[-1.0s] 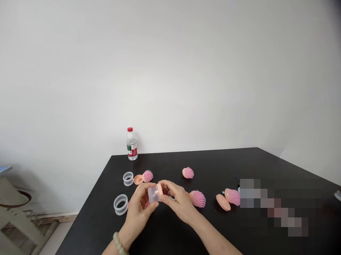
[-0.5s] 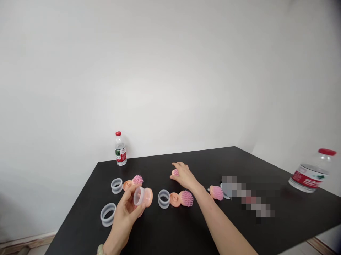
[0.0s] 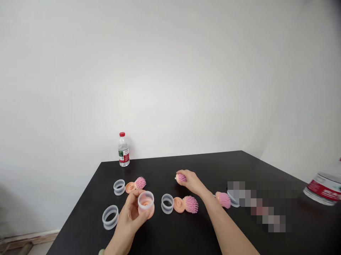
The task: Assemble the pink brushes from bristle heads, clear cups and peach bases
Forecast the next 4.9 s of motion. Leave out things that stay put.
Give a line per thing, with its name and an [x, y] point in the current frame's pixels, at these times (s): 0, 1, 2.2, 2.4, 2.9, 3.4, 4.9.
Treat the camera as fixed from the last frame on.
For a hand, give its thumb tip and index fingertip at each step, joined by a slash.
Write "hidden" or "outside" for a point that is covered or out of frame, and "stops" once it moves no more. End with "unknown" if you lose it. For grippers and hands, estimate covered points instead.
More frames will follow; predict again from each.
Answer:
clear plastic cup: [145, 200] [149, 207] [150, 208] [149, 208] [149, 209] [149, 212] [152, 220]
peach brush base: [149, 210] [143, 210] [143, 211] [142, 210] [142, 212] [142, 215] [146, 222]
pink bristle head: [181, 178] [162, 200] [162, 204] [162, 203] [162, 205] [162, 208] [164, 213]
left hand: [149, 208]/[145, 192] [155, 214]/[151, 201] [155, 212]/[154, 204] [154, 213]/[152, 202] [155, 215]/[153, 205] [155, 217]/[151, 211] [156, 214]/[154, 223]
right hand: [182, 182]/[176, 175] [162, 210]/[155, 193] [161, 220]/[154, 196] [159, 222]/[156, 195] [157, 223]/[156, 200] [158, 227]/[156, 205] [163, 238]/[156, 209]

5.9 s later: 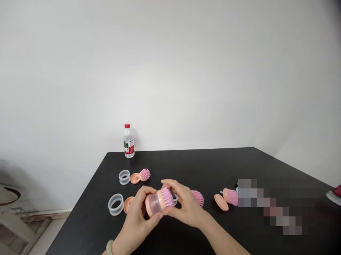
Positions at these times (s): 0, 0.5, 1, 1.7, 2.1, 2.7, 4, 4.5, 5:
clear plastic cup: [155, 203] [155, 205] [164, 183] [194, 154] [193, 149] stops
peach brush base: [148, 206] [149, 209] [160, 184] [193, 157] [192, 152] stops
pink bristle head: [166, 198] [166, 198] [174, 181] [194, 150] [194, 145] stops
pink bristle head: [231, 196] [231, 196] [231, 196] [231, 196] [231, 196] [231, 196] [256, 209] [199, 224] [180, 193]
clear plastic cup: hidden hidden hidden [244, 193] [244, 193] [244, 193] [241, 192] [173, 196] [149, 191]
left hand: [163, 211]/[159, 197] [162, 209]/[161, 202] [156, 203]/[150, 181] unknown
right hand: [161, 212]/[160, 183] [164, 209]/[162, 185] [172, 188]/[173, 170] [193, 150]/[195, 148] [192, 147]/[195, 145] [221, 183]/[210, 171] [252, 212]/[245, 209] [192, 233]/[177, 209] [173, 203]/[164, 186]

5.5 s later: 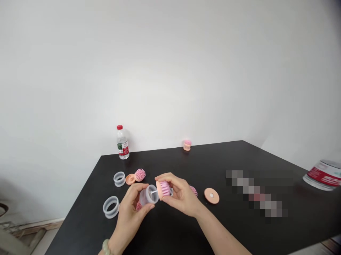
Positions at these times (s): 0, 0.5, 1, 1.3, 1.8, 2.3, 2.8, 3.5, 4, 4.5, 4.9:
pink bristle head: [164, 189] [160, 197] [159, 199] [159, 200] [160, 204] [160, 208] [161, 197] [162, 194] [158, 199] [146, 190] [137, 193]
clear plastic cup: [149, 196] [150, 202] [148, 202] [148, 202] [148, 204] [148, 209] [151, 205] [152, 201] [147, 204] [151, 200] [150, 191]
left hand: [152, 201]/[148, 187] [157, 206]/[153, 190] [155, 206]/[152, 190] [156, 208]/[153, 192] [154, 205]/[154, 199] [153, 201]/[156, 204] [159, 211]/[156, 193] [154, 206]/[151, 193] [156, 209]/[153, 193] [149, 198]/[141, 179] [146, 196]/[138, 179]
right hand: [162, 199]/[158, 183] [161, 205]/[153, 190] [158, 207]/[152, 192] [159, 210]/[153, 195] [160, 207]/[152, 201] [160, 214]/[152, 205] [155, 201]/[158, 197] [157, 199]/[159, 194] [156, 209]/[154, 197] [197, 183]/[198, 178] [214, 197]/[206, 188]

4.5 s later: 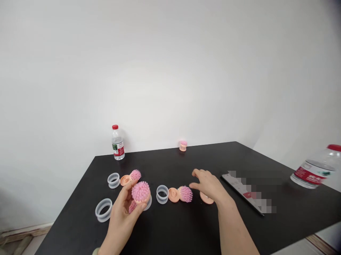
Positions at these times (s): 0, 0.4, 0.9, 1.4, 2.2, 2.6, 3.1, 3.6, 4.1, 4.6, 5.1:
pink bristle head: [141, 192] [132, 195] [133, 197] [135, 201] [136, 203] [135, 203] [134, 203] [136, 205] [135, 204] [136, 210] [140, 211]
clear plastic cup: [145, 202] [145, 193] [146, 195] [146, 202] [145, 203] [143, 204] [143, 205] [147, 204] [146, 202] [144, 209] [152, 207]
peach brush base: [206, 198] [200, 192] [172, 191] [154, 202] [153, 202] [150, 203] [151, 204] [153, 202] [152, 202] [151, 206] [158, 203]
left hand: [143, 200]/[135, 180] [141, 198]/[133, 181] [136, 196]/[140, 190] [141, 207]/[146, 191] [145, 209]/[145, 195] [141, 205]/[147, 192] [140, 205]/[146, 195] [146, 215]/[145, 201] [148, 212]/[142, 201] [142, 202]/[146, 207] [155, 224]/[148, 204]
right hand: [192, 183]/[193, 179] [208, 197]/[201, 189] [171, 185]/[171, 179] [159, 198]/[155, 191] [160, 194]/[155, 193] [155, 219]/[152, 198] [155, 219]/[151, 202] [155, 216]/[151, 188] [153, 214]/[148, 192] [158, 211]/[147, 216] [154, 209]/[156, 199]

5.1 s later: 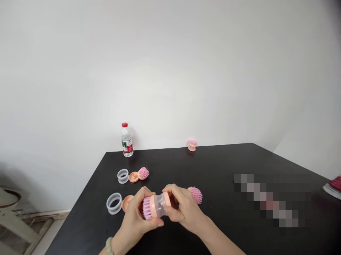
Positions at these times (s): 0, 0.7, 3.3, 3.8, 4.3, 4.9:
pink bristle head: [149, 208] [146, 198] [189, 144] stops
clear plastic cup: [160, 205] [157, 196] [188, 147] stops
peach brush base: [167, 202] [164, 194] [187, 150] stops
left hand: [164, 222]/[157, 201] [160, 207]/[152, 188] unknown
right hand: [162, 207]/[164, 197] [162, 200]/[158, 187] [188, 149]/[190, 148] [185, 150]/[187, 148] [188, 154]/[189, 153] [183, 204]/[177, 191]

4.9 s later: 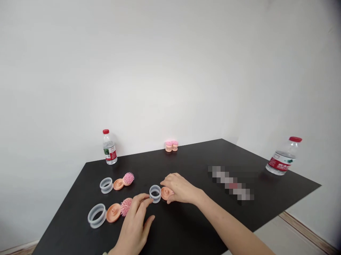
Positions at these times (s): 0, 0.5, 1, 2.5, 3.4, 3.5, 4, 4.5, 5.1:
clear plastic cup: [155, 193] [155, 193] [156, 193] [152, 203] [149, 198] [148, 197] [148, 196] [146, 194] [150, 197]
pink bristle head: [176, 192] [175, 190] [166, 177] [159, 192] [157, 188] [155, 187] [155, 189] [155, 188] [159, 191]
left hand: [147, 212]/[154, 201] [158, 206]/[156, 182] [160, 195]/[154, 187] [154, 188]/[159, 195] [156, 189]/[155, 194] [155, 188]/[154, 191] [149, 183]/[153, 185] [152, 187]/[150, 185] [151, 185]/[155, 194]
right hand: [167, 202]/[162, 191] [179, 206]/[168, 184] [166, 186]/[164, 171] [162, 203]/[154, 183] [152, 194]/[152, 182] [152, 195]/[152, 181] [154, 202]/[152, 182] [154, 201]/[152, 179] [158, 202]/[153, 184]

